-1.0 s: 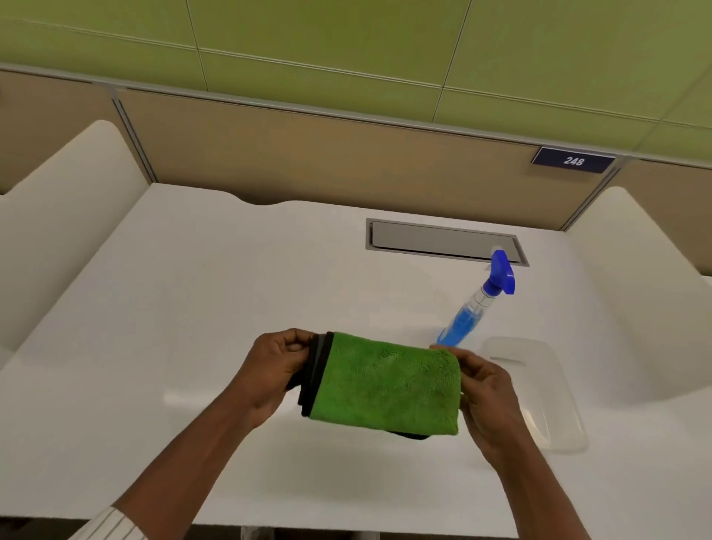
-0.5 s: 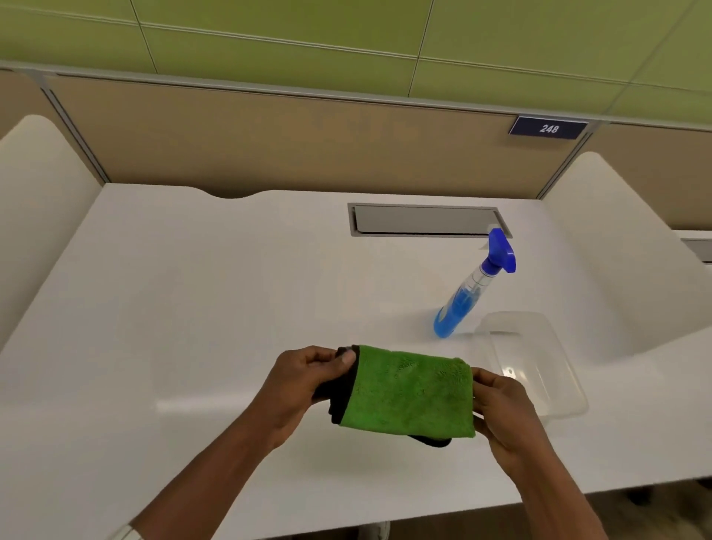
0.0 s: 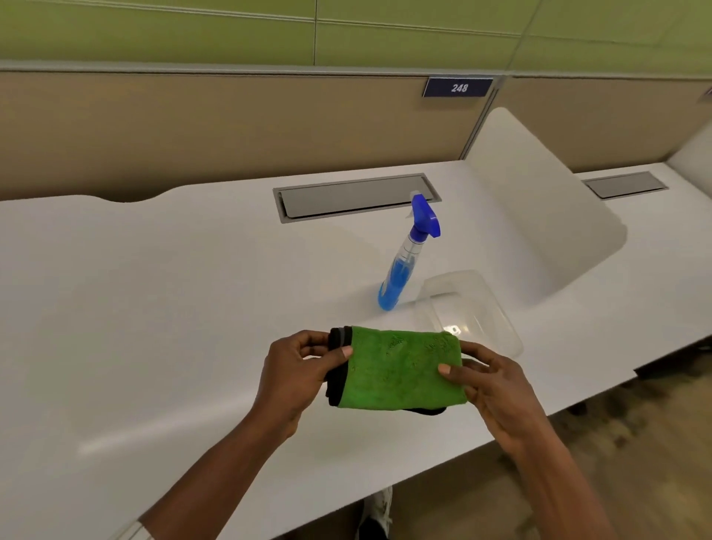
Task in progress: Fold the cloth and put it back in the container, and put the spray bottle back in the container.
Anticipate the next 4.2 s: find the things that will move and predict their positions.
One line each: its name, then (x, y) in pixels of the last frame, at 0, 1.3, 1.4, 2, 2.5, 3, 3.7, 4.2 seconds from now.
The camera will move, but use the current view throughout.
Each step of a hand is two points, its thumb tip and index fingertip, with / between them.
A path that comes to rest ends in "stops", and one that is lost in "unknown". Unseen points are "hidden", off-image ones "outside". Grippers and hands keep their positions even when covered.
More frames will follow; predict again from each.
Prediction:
green cloth with black trim: (395, 370) (487, 337) (484, 338) (480, 341) (479, 341) (472, 345) (485, 340) (481, 341)
blue spray bottle: (407, 255) (407, 255) (407, 255) (407, 255) (407, 255) (406, 252) (502, 205) (486, 263)
left hand: (349, 350)/(338, 340) (459, 329)/(442, 325) (460, 330)/(442, 325) (468, 330)/(439, 334) (462, 339)/(440, 349) (460, 341)/(437, 354) (460, 343)/(444, 359) (459, 342)/(443, 354)
right hand: (445, 374)/(445, 345) (505, 319)/(506, 306) (502, 323)/(504, 311) (501, 339)/(498, 328) (438, 277)/(446, 248) (406, 262)/(413, 242) (495, 211)/(514, 195) (476, 266)/(496, 253)

